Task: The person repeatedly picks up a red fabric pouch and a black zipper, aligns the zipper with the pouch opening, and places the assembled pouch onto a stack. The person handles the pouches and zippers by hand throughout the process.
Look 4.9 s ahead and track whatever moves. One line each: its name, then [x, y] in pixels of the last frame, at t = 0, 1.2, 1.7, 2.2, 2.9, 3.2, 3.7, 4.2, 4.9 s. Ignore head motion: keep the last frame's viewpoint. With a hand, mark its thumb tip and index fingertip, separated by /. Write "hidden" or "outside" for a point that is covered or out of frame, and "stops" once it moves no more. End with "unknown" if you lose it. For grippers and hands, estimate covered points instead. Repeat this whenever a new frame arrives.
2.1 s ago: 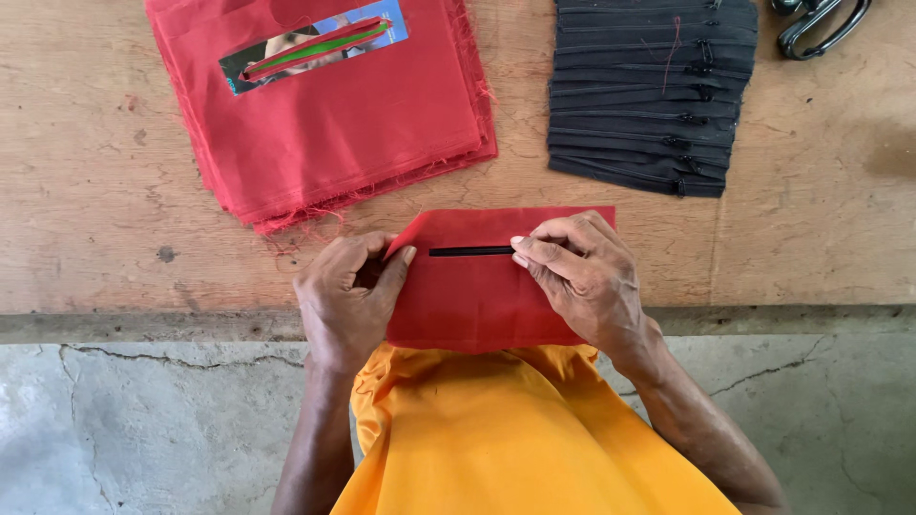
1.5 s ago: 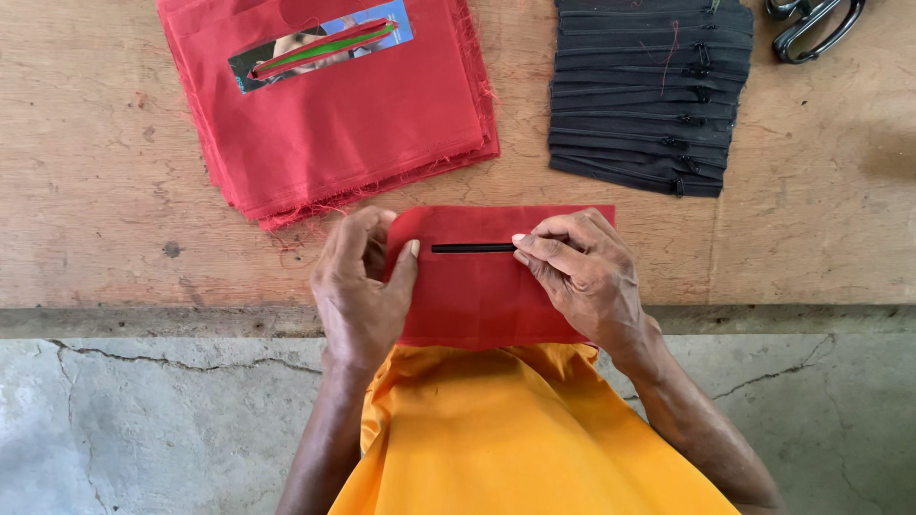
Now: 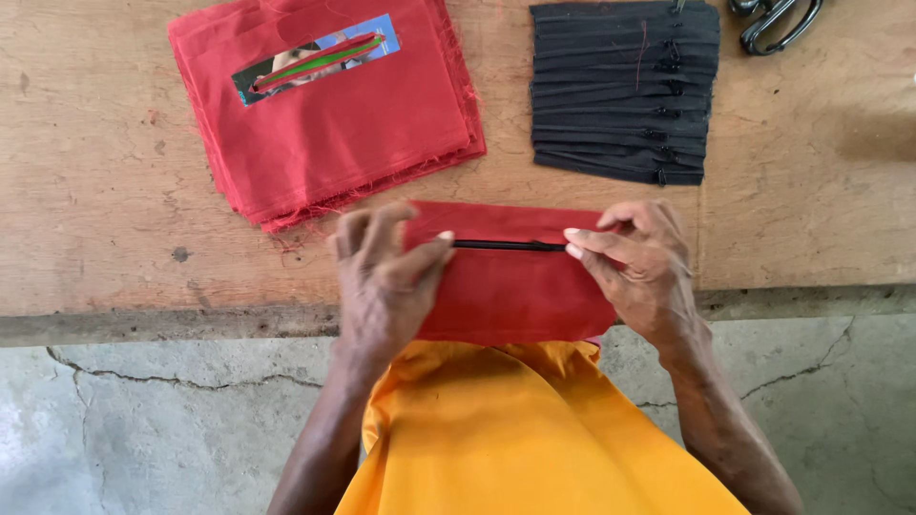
red fabric pouch with black zipper: [508, 272] [532, 282] [500, 336] [562, 373] outside outside outside stops
left hand: [449, 256]/[449, 244] [467, 254]/[453, 234] [496, 275]/[499, 265] [456, 310]/[466, 297] [459, 222]/[443, 180] [466, 194]/[447, 149] [504, 183]/[496, 94] [520, 182]/[512, 84] [519, 176]/[511, 79]
right hand: [568, 252]/[568, 236] [546, 246]/[555, 194] [513, 271]/[512, 247] [620, 283]/[611, 266] outside outside outside [618, 64]/[632, 14] [616, 59]/[623, 8]

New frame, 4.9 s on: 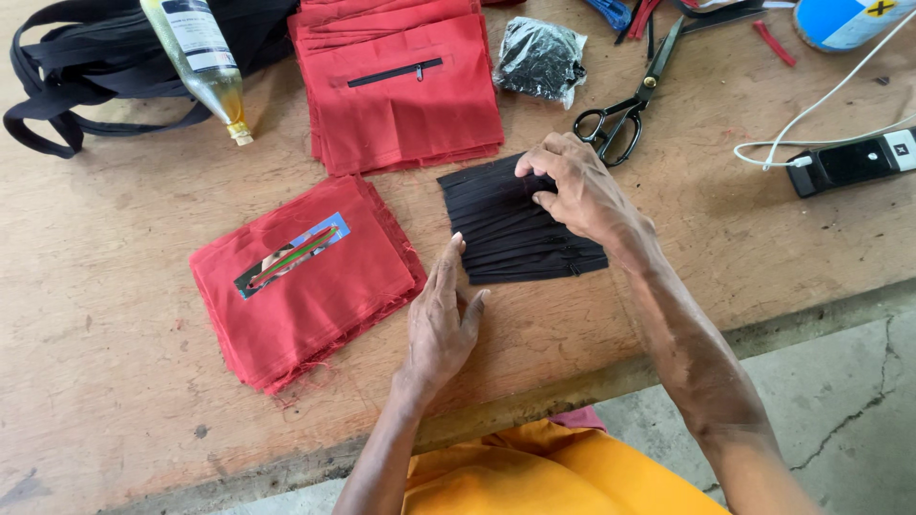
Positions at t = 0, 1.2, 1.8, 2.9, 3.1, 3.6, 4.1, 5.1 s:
black zipper: hidden [517, 189] [469, 209] [503, 228] [488, 289] [460, 334] stops
left hand: [482, 294]/[450, 233] [532, 261]/[512, 228] [453, 199]/[454, 197] [495, 235]/[483, 232] [465, 311]/[454, 309] [433, 357]/[419, 327] [460, 355]/[450, 343] [446, 331]/[440, 325]
right hand: [531, 198]/[519, 170] [528, 211]/[515, 200] [519, 221]/[507, 200] [525, 219]/[520, 208] [533, 277]/[529, 267] [504, 323]/[508, 318] [499, 331]/[507, 309] [481, 350]/[482, 326]

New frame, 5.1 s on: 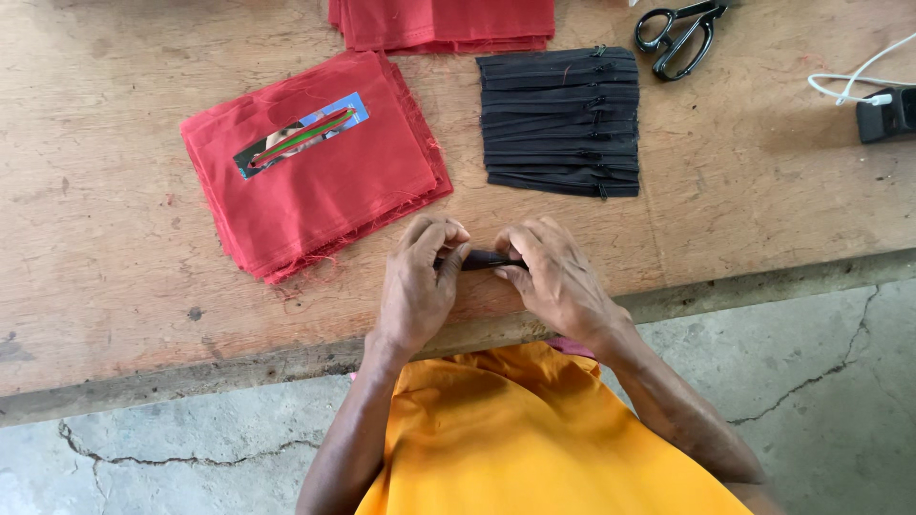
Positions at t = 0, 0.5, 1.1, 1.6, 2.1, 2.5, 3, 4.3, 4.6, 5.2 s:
black zipper: [479, 259] [487, 237] [494, 225] [494, 225] [500, 220] [494, 229] [534, 191] [498, 246] [478, 253] [486, 250]
left hand: [466, 246]/[461, 239] [462, 241]/[459, 234] [490, 235]/[490, 223] [474, 231]/[469, 223] [490, 236]/[491, 220] [483, 236]/[477, 226] [450, 254]/[453, 250] [486, 269]/[471, 247] [496, 265]/[504, 231] [485, 259]/[482, 244]
right hand: [498, 272]/[502, 246] [505, 249]/[511, 214] [505, 235]/[512, 195] [507, 232]/[518, 182] [510, 226]/[524, 178] [499, 235]/[513, 180] [554, 196]/[566, 156] [524, 244]/[526, 221] [513, 247]/[523, 226] [536, 241]/[541, 232]

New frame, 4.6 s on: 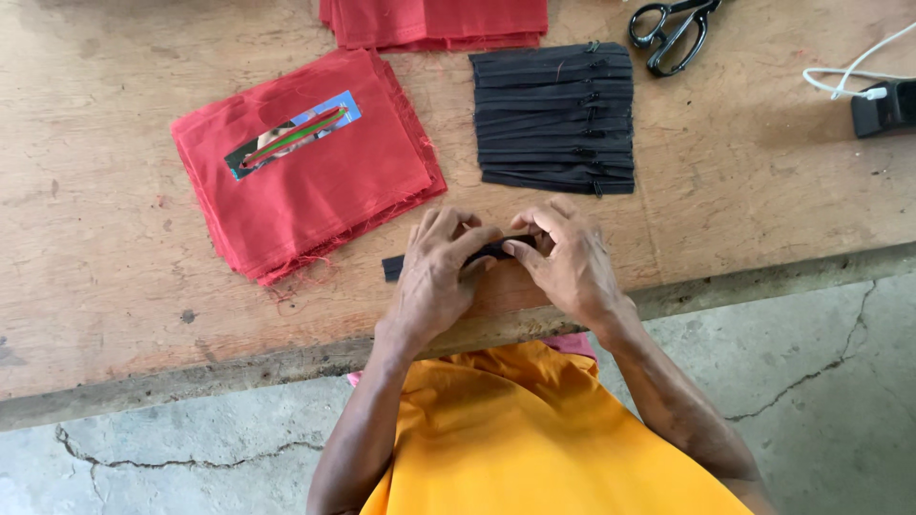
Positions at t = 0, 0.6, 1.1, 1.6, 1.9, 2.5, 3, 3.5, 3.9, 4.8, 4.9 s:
red fabric pouch with slit: [303, 160] [303, 160] [303, 160] [303, 160] [303, 160] [303, 160] [307, 192] [299, 189] [296, 191] [284, 190] [288, 191]
left hand: [491, 265]/[498, 232] [480, 260]/[477, 245] [477, 269]/[466, 243] [418, 213]/[418, 202] [378, 174]/[373, 146] [374, 141]/[370, 141] [354, 129]/[363, 142] [354, 141]/[361, 142] [350, 124]/[356, 125] [354, 120]/[355, 122] [348, 129]/[347, 126]
right hand: [508, 248]/[517, 226] [530, 242]/[535, 232] [536, 238]/[535, 228] [509, 209]/[505, 189] [435, 158]/[420, 130] [393, 128]/[395, 83] [366, 95]/[362, 77] [350, 111]/[345, 89] [351, 123]/[351, 111] [343, 81]/[338, 69] [348, 82]/[336, 72]

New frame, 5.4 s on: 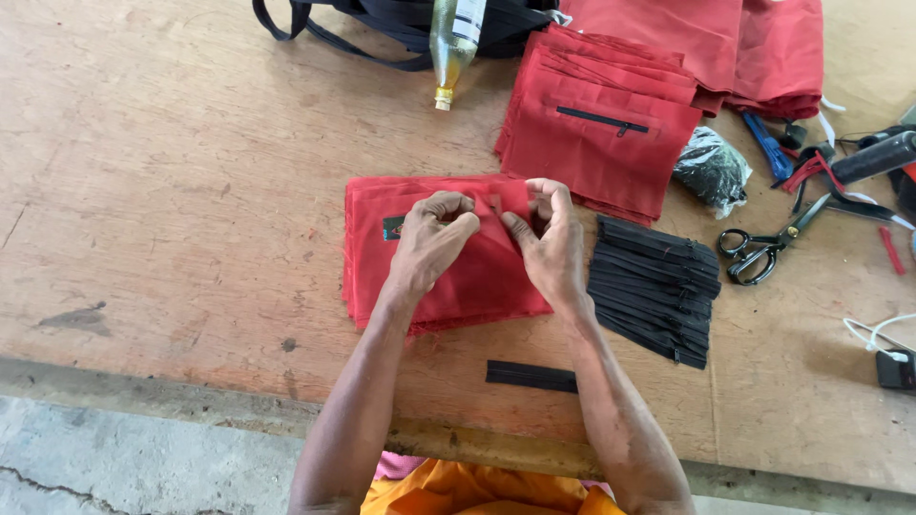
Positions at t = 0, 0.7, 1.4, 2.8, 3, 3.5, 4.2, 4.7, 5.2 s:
red fabric pouch with slit: [447, 260] [532, 182] [521, 244] [547, 403] stops
left hand: [468, 219]/[472, 213] [394, 221]/[420, 206] [469, 203]/[444, 177] [487, 365]/[492, 352] [480, 368]/[486, 360] [484, 369]/[480, 360] [497, 364]/[491, 354] [499, 367]/[498, 354] [493, 370]/[490, 357]
right hand: [510, 210]/[527, 186] [513, 226]/[493, 206] [569, 239]/[574, 213] [615, 387]/[622, 379] [618, 385]/[624, 375] [616, 384]/[623, 375] [613, 390]/[619, 379] [615, 383]/[622, 378] [607, 384]/[621, 377]

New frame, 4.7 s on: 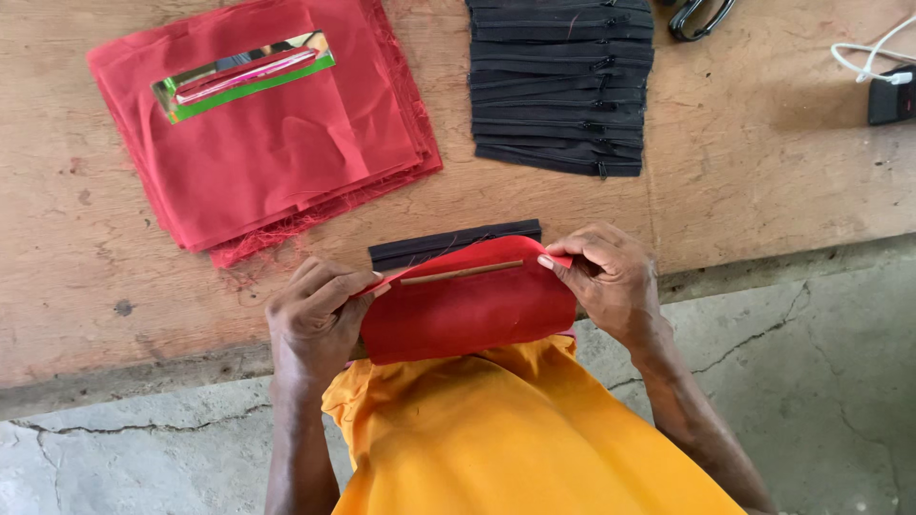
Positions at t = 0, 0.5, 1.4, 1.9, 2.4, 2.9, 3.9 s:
red fabric pouch with slit: [467, 302] [464, 299] [463, 290] [461, 287] [457, 282] stops
left hand: [385, 285]/[376, 273] [381, 287]/[370, 275] [373, 270]/[345, 268] [364, 269]/[338, 266] [371, 271]/[370, 259] [374, 270]/[373, 252] [382, 276]/[382, 254]
right hand: [544, 260]/[552, 253] [536, 262]/[553, 247] [534, 244]/[550, 235] [529, 247]/[555, 246] [526, 246]/[555, 227] [506, 263]/[513, 257] [486, 258]/[482, 248]

